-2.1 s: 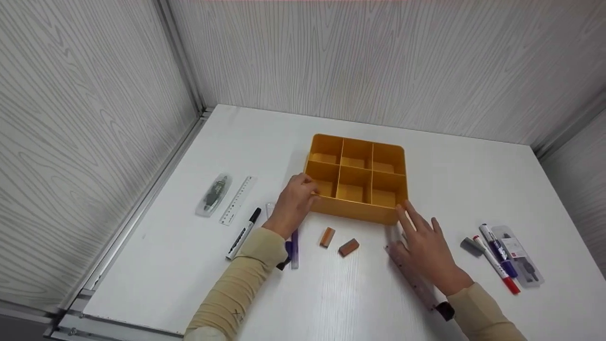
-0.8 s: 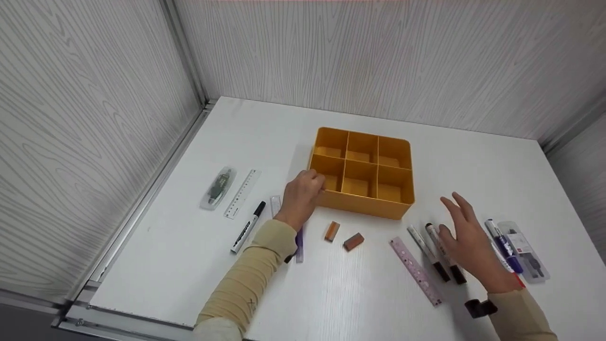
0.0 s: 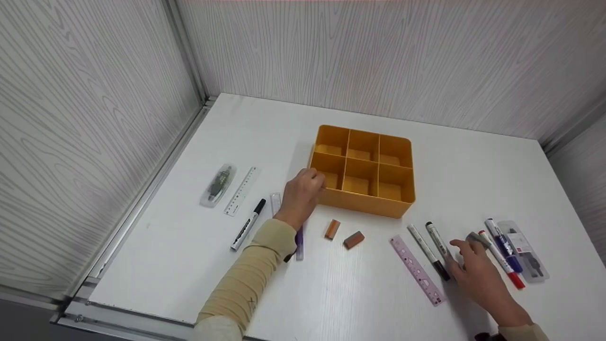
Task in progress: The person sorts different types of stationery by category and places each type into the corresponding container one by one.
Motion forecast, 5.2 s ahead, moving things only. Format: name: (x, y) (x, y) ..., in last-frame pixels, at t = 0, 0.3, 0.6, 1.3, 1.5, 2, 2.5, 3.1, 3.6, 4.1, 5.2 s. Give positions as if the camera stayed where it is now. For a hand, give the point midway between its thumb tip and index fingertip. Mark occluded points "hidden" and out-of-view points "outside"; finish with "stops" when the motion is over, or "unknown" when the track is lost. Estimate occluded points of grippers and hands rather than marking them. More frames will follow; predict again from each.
white marker with black cap and black end: (443, 251) (444, 251) (445, 251) (447, 240) (448, 230) (437, 211) (415, 201) (399, 196) (391, 196) (384, 195) (381, 190)
right hand: (445, 246) (445, 254) (445, 255) (450, 248) (452, 239) (441, 219) (419, 206) (400, 200) (389, 197) (378, 192) (405, 197)

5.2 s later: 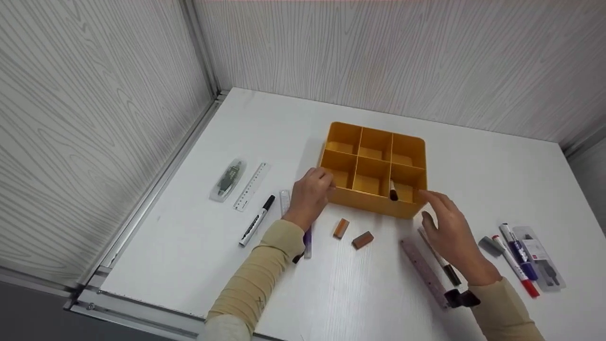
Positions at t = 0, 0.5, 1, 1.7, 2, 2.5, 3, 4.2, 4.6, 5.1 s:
white marker with black cap: (439, 257) (439, 257) (439, 257) (436, 255) (436, 253) (447, 247) (458, 236) (435, 196) (424, 194) (415, 192)
right hand: (418, 198) (450, 220) (450, 248) (442, 264) (444, 265) (453, 262) (463, 250) (443, 210) (431, 204) (419, 197)

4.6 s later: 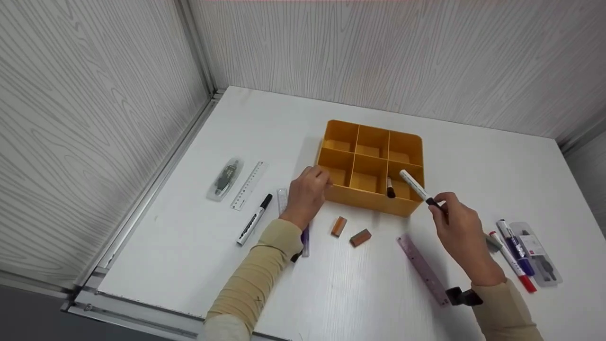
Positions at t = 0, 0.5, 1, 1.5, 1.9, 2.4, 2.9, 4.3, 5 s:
white marker with black cap: (421, 191) (412, 190) (406, 190) (401, 191) (396, 188) stops
right hand: (428, 201) (416, 194) (407, 192) (399, 193) (396, 194) (415, 193) (468, 198) (477, 231) (473, 235)

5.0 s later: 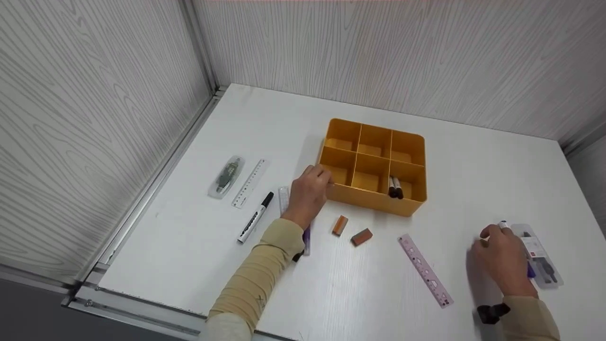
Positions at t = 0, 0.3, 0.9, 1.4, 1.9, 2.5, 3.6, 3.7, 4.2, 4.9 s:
gray-green eraser: (486, 242) (482, 236) (460, 207) (429, 186) (389, 176) (366, 173) (358, 176) (358, 180) (363, 185) (363, 185)
right hand: (474, 236) (471, 230) (449, 200) (416, 185) (379, 175) (357, 172) (353, 174) (353, 174) (358, 168) (397, 157)

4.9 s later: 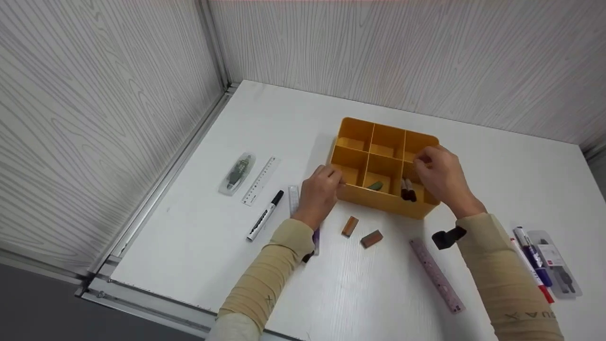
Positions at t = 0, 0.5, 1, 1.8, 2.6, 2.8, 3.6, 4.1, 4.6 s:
white marker with red cap: (532, 271) (532, 271) (532, 271) (532, 271) (532, 271) (531, 271) (530, 270) (526, 266) (520, 246)
right hand: (411, 158) (438, 173) (467, 202) (515, 245) (530, 272) (530, 273) (532, 281) (528, 275) (519, 255)

